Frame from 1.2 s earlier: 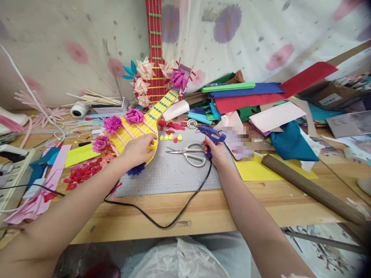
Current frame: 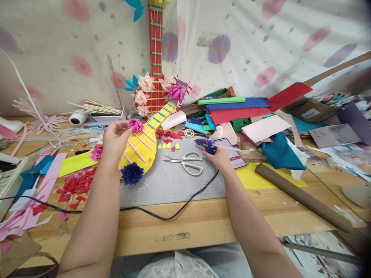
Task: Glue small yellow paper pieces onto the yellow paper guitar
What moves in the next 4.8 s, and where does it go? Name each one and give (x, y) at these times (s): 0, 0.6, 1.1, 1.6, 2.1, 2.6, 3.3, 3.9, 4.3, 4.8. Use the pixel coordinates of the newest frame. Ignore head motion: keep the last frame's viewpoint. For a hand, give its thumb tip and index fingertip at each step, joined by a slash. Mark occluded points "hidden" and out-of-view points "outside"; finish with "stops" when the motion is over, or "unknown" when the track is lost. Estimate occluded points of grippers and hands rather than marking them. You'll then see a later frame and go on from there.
left hand: (133, 129)/(129, 125) (102, 145)/(96, 143) (98, 147)/(95, 145) (111, 143)/(108, 139) (148, 150)/(149, 141) (144, 147)/(142, 139) (143, 147)/(141, 138) (142, 147)/(146, 135) (138, 145)/(143, 134) (153, 150)/(153, 142)
right hand: (204, 151)/(210, 150) (163, 142)/(163, 142) (161, 146)/(159, 142) (162, 146)/(162, 139) (148, 152)/(146, 143) (147, 148)/(151, 136) (148, 147)/(149, 136) (156, 146)/(157, 136) (155, 151)/(157, 139) (160, 151)/(161, 141)

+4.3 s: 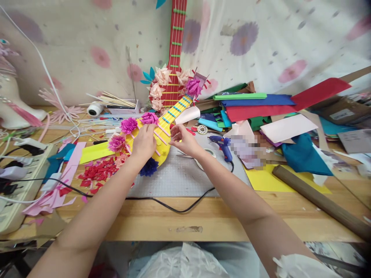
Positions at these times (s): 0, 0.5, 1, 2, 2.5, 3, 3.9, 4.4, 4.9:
blue hot glue gun: (222, 143) (222, 143) (222, 143) (192, 141) (188, 140) (187, 141) (186, 141) (186, 139) (200, 141)
left hand: (153, 138)/(159, 127) (168, 143)/(168, 136) (159, 137)/(153, 132) (163, 143)/(155, 136) (163, 143)/(155, 136) (162, 143)/(155, 136) (162, 143)/(154, 136) (162, 143)/(154, 136) (159, 141)/(153, 132)
right hand: (170, 144)/(172, 133) (175, 145)/(177, 135) (223, 159)/(230, 161) (185, 148)/(185, 145) (182, 147)/(180, 143) (181, 149)/(180, 144) (180, 149)/(180, 146) (180, 146)/(178, 141) unknown

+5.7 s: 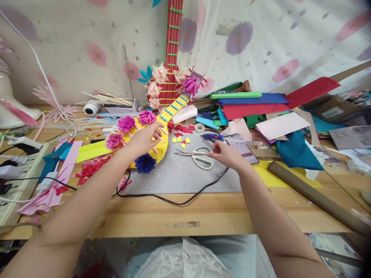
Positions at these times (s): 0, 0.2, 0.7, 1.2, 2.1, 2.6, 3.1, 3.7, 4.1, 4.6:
left hand: (158, 139)/(164, 129) (160, 139)/(167, 127) (161, 140)/(166, 128) (162, 136)/(164, 130) (163, 138)/(163, 133) (164, 138)/(164, 134) (163, 138)/(163, 135) (163, 152)/(165, 134) stops
right hand: (206, 153)/(213, 151) (178, 145)/(182, 140) (166, 143)/(168, 138) (166, 146)/(169, 142) (167, 149)/(169, 142) (169, 151)/(169, 143) (168, 151)/(173, 144) (167, 151)/(175, 144) (167, 151)/(175, 144) (170, 152)/(175, 145)

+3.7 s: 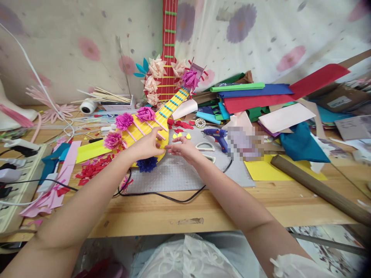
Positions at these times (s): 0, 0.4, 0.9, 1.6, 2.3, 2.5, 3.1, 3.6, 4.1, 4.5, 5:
left hand: (164, 149)/(164, 131) (162, 147)/(166, 132) (162, 147)/(166, 133) (158, 147)/(161, 131) (149, 136)/(150, 132) (154, 140)/(155, 134) (156, 137)/(157, 132) (154, 139)/(156, 133) (153, 136)/(154, 134) (150, 132)/(151, 133) (147, 129)/(149, 130)
right hand: (167, 148)/(175, 141) (167, 148)/(175, 141) (171, 150)/(175, 141) (175, 149)/(179, 142) (194, 144)/(195, 148) (199, 142)/(199, 149) (214, 149)/(218, 155) (219, 146)/(231, 150) (186, 135)/(185, 137) (177, 136)/(175, 137) (197, 147)/(196, 148)

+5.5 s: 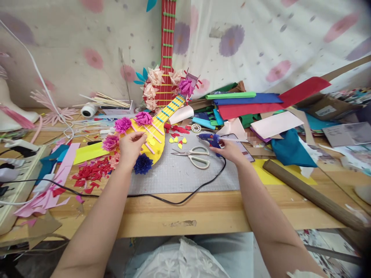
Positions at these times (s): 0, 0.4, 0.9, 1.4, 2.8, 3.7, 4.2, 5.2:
blue hot glue gun: (212, 140) (214, 133) (207, 142) (204, 142) (203, 139) (210, 137) stops
small yellow paper piece: (180, 145) (180, 145) (180, 146) (180, 146) (180, 146) (179, 146) (173, 146) (163, 143)
left hand: (147, 135)/(146, 134) (163, 146)/(160, 145) (179, 147)/(179, 148) (178, 146)/(178, 147) (179, 148)/(179, 148) (179, 149)/(179, 152) (174, 148)/(175, 151) (138, 140)/(134, 132)
right hand: (210, 147)/(215, 145) (206, 137)/(207, 141) (201, 149)/(204, 150) (199, 149)/(199, 148) (198, 146)/(200, 146) (205, 147)/(211, 148) (173, 146)/(176, 148) (166, 152)/(164, 145)

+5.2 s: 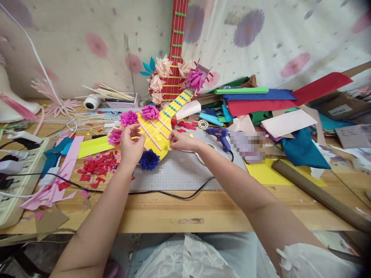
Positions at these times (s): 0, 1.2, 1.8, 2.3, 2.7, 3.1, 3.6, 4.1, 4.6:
left hand: (144, 135)/(140, 127) (169, 148)/(164, 125) (170, 147)/(166, 125) (169, 147)/(166, 125) (168, 146)/(165, 125) (167, 146)/(164, 125) (165, 145)/(164, 125) stops

